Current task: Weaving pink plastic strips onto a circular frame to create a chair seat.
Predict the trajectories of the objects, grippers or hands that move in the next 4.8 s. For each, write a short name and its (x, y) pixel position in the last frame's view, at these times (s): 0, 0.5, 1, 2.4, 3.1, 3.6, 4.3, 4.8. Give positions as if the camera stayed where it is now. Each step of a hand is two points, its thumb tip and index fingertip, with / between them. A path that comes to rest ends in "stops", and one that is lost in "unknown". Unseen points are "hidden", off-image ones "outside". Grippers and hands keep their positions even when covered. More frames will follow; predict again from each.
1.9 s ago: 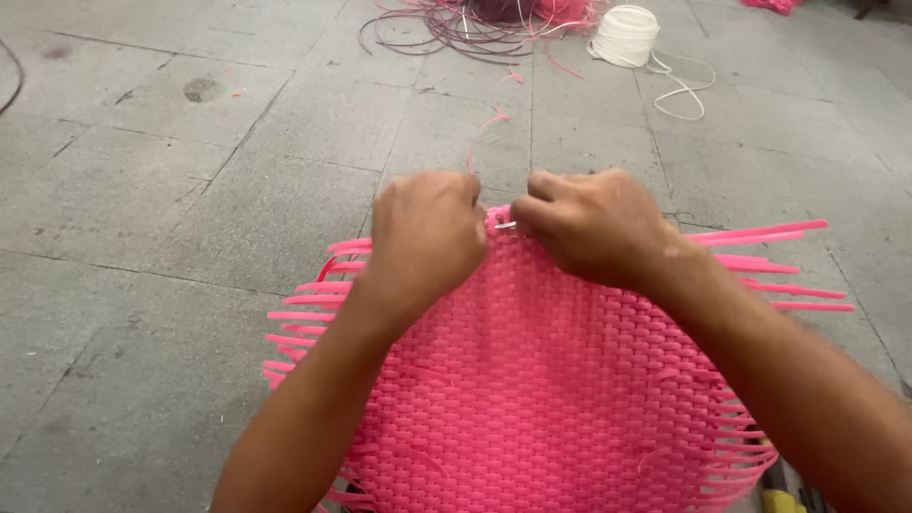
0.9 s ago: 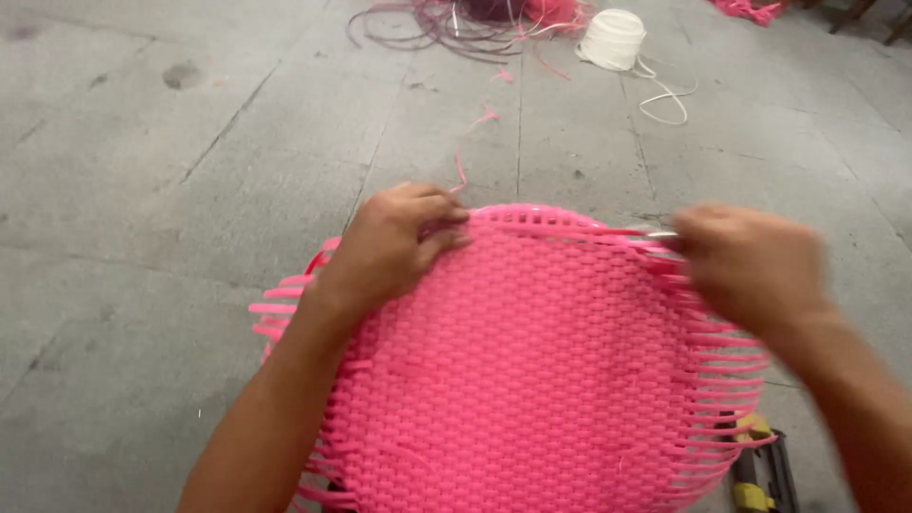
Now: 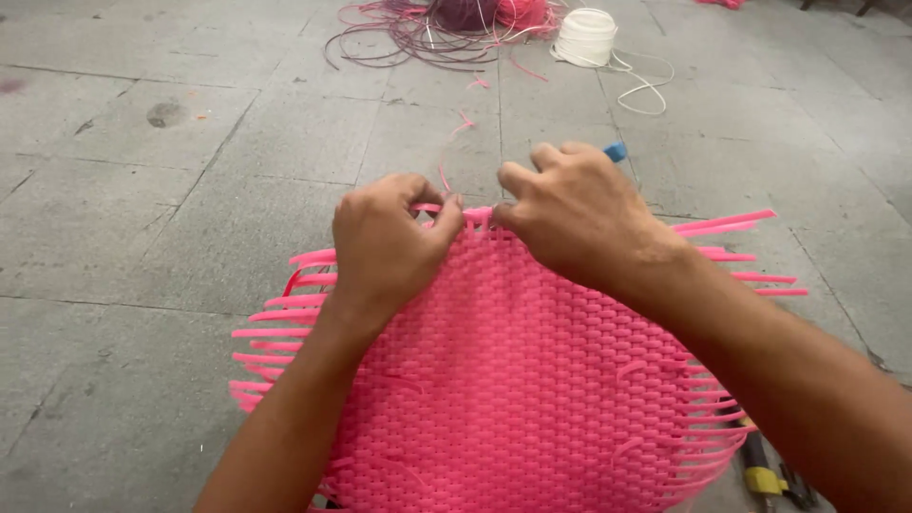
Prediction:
round pink woven chair seat: (502, 385) (504, 386) (500, 391) (497, 391) (516, 414) (509, 407) (475, 380) (475, 372)
blue-handled metal weaving tool: (570, 178) (504, 230) (506, 234) hidden (772, 270) (853, 301) (611, 253) (487, 218)
long pink plastic strip: (430, 208) (440, 209) (463, 215) (567, 225) (628, 268) (636, 267) (536, 310) (417, 189)
left hand: (456, 198)/(437, 203) (454, 207)/(441, 206) (479, 216)/(457, 216) (464, 253)/(454, 235) (503, 279)/(498, 266) (485, 271)/(483, 260) (504, 329)/(480, 333) (439, 186)/(417, 190)
right hand: (517, 216)/(503, 221) (504, 232)/(501, 225) (517, 227)/(506, 230) (619, 219)/(639, 231) (718, 266)/(732, 272) (793, 281)/(798, 296) (612, 287)/(615, 259) (505, 215)/(507, 213)

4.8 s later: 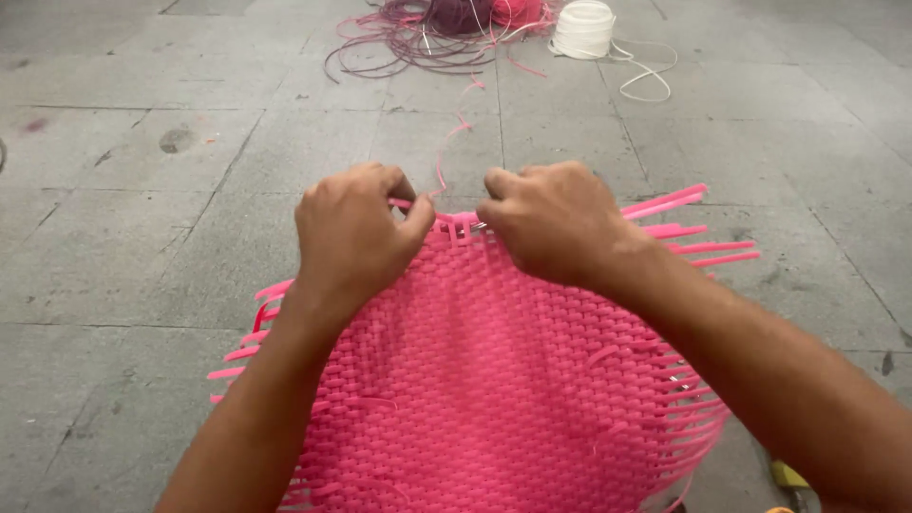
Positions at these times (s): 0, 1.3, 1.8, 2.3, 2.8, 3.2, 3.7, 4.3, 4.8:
round pink woven chair seat: (477, 388) (503, 410) (504, 410) (485, 414) (477, 389) (482, 404) (492, 399) (505, 402) (492, 397)
blue-handled metal weaving tool: (482, 227) (528, 261) (608, 280) (497, 240) (788, 295) (583, 224) (496, 241) (534, 242) (528, 233)
long pink plastic strip: (406, 205) (471, 242) (467, 271) (437, 267) (573, 247) (513, 209) (423, 218) (489, 224) (489, 225)
left hand: (428, 200)/(407, 206) (482, 238)/(458, 241) (483, 265)/(473, 253) (442, 267)/(438, 250) (454, 239)/(452, 239) (492, 208)/(490, 219) (444, 213)/(433, 215) (485, 218)/(483, 214) (485, 226)/(471, 226)
right hand: (500, 223)/(502, 220) (530, 254)/(537, 242) (566, 255)/(584, 265) (473, 236)/(494, 210) (704, 271)/(724, 267) (578, 241)/(572, 219) (509, 238)/(518, 228) (567, 239)/(536, 241) (552, 225)/(524, 226)

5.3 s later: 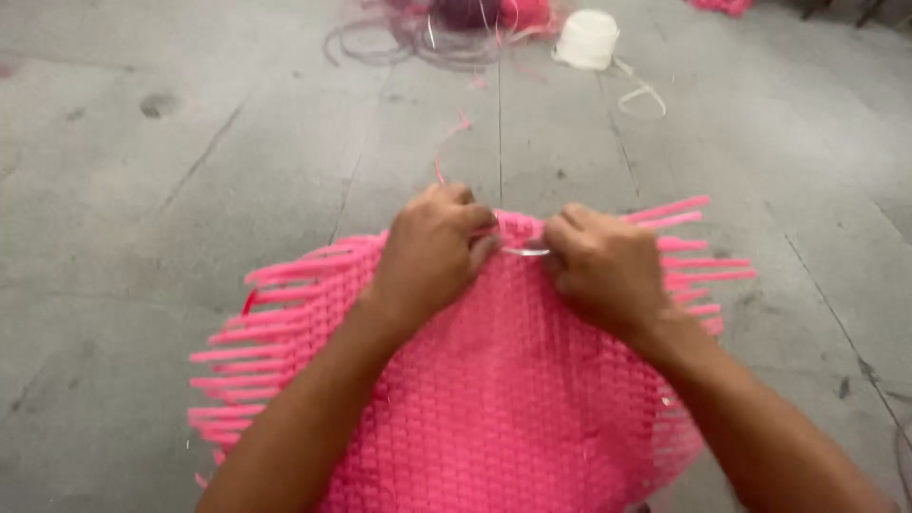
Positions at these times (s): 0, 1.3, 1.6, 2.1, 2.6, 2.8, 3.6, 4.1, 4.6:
round pink woven chair seat: (477, 385) (458, 375) (460, 374) (460, 381) (464, 382) (468, 385) (468, 402) (471, 396) (474, 396)
blue-handled metal weaving tool: (534, 252) (574, 192) (538, 212) (543, 224) (576, 232) (565, 232) (592, 212) (552, 188) (768, 210)
long pink plastic strip: (487, 231) (487, 190) (467, 189) (516, 214) (530, 219) (537, 225) (519, 226) (501, 231) (643, 219)
left hand: (493, 231)/(488, 224) (488, 175)/(473, 189) (492, 179)/(476, 188) (518, 206)/(494, 209) (522, 212)/(510, 217) (529, 215)/(509, 219) (502, 223)/(495, 227) (513, 244)/(504, 223) (515, 255)/(515, 227)
right hand: (551, 237)/(563, 240) (557, 198)/(529, 213) (550, 214)/(526, 208) (581, 220)/(529, 216) (639, 243)/(572, 232) (593, 233)/(560, 232) (575, 221)/(588, 205) (528, 209)/(551, 210) (724, 181)/(711, 197)

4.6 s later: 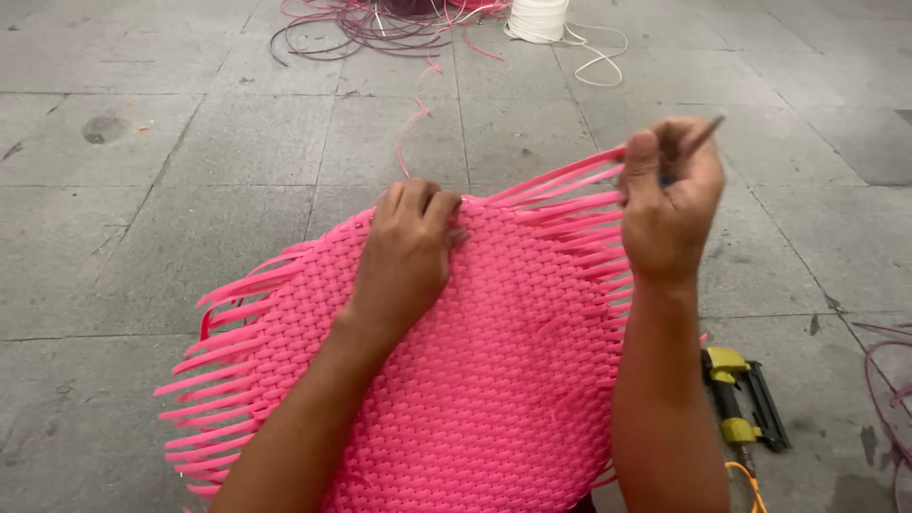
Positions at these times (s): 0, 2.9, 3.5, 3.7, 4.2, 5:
round pink woven chair seat: (442, 373) (444, 258) (443, 329) (447, 332) (425, 305) (442, 301)
blue-handled metal weaving tool: (691, 150) (502, 408) (502, 417) (503, 400) (495, 393) (494, 411)
long pink plastic strip: (559, 174) (394, 161) (394, 161) (394, 161) (394, 161) (299, 205)
left hand: (466, 233)/(460, 205) (439, 260)/(411, 246) (418, 315)/(408, 300) (417, 324)/(403, 299) (397, 272)/(388, 246) (301, 260)/(289, 257)
right hand: (645, 129)/(639, 146) (497, 420)/(458, 421) (489, 441)/(461, 453) (496, 407)/(460, 419) (487, 407)/(456, 419) (483, 413)/(454, 428)

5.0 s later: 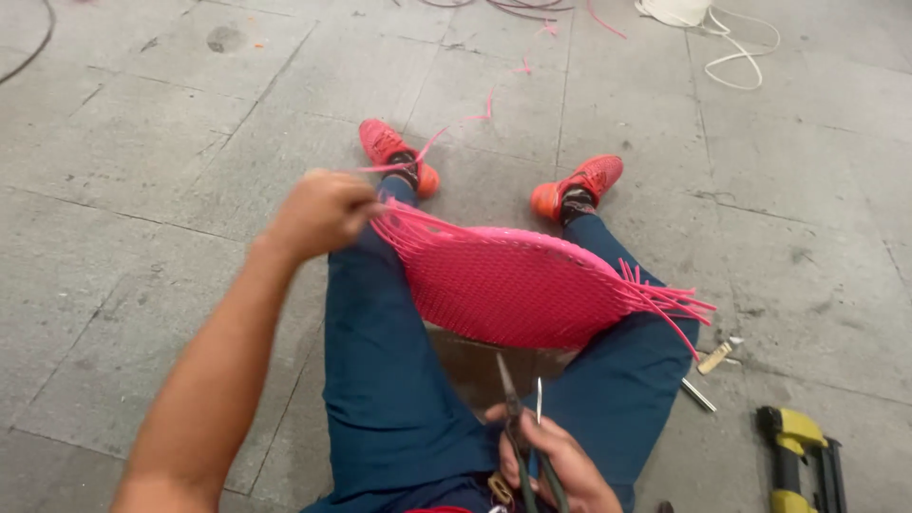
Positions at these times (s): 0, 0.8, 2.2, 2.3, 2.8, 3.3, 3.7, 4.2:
blue-handled metal weaving tool: (537, 413) (514, 387) (505, 403) (508, 398) (505, 409) (522, 392) (520, 417) (525, 414)
dark green-handled scissors: (517, 425) (506, 409) (501, 426) (503, 422) (499, 429) (516, 417) stops
long pink plastic strip: (399, 165) (445, 176) stops
left hand: (383, 215)/(372, 210) (488, 260)/(465, 244) (498, 268)/(476, 261) (497, 260)/(474, 253) (508, 258)/(484, 246) (493, 276)/(454, 271) (485, 277)/(460, 270) (486, 286)/(456, 271)
right hand: (527, 413)/(493, 416) (491, 400)/(481, 405) (489, 415)/(474, 426) (491, 413)/(476, 422) (486, 423)/(474, 429) (504, 412)/(493, 415) (501, 411)/(489, 412) (503, 413)/(489, 406)

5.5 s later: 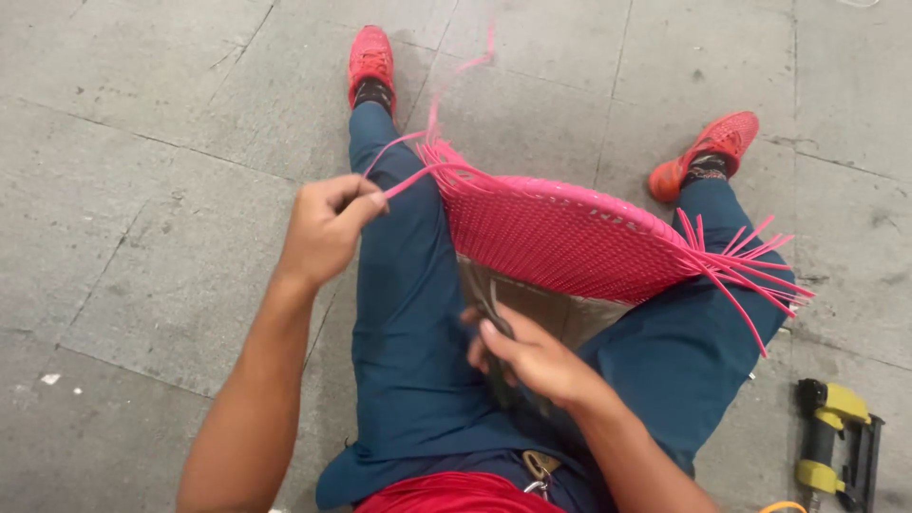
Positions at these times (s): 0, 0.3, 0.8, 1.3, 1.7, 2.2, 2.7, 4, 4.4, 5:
round pink woven chair seat: (563, 239) (563, 239) (563, 239) (563, 239) (563, 239) (563, 239) (562, 250) (572, 241) (512, 373) (516, 381)
blue-handled metal weaving tool: (496, 306) (462, 274) (508, 374) (459, 290) (439, 278) (466, 323) (781, 446) hidden hidden hidden
dark green-handled scissors: (494, 339) (461, 297) (497, 376) (455, 304) (432, 298) (468, 351) (745, 473) hidden hidden hidden
long pink plastic strip: (399, 185) (399, 239) (371, 272) (396, 249) (397, 255) (406, 226) (532, 113) (532, 113) (532, 113) (519, 116)
left hand: (379, 199)/(382, 207) (381, 247)/(387, 257) (359, 287)/(364, 288) (376, 259)/(382, 258) (378, 267)/(384, 266) (385, 235)/(388, 231) (572, 208)/(573, 181) (488, 222)/(474, 220) (460, 264)/(472, 254) (451, 239)/(459, 251)
right hand: (484, 325)/(465, 320) (451, 293)/(431, 293) (498, 371)/(468, 368) (448, 306)/(429, 302) (427, 290)/(407, 304) (457, 336)/(447, 363) (781, 441)/(722, 428) (689, 294)/(704, 278) (542, 431)/(541, 422) (600, 440)/(609, 443)

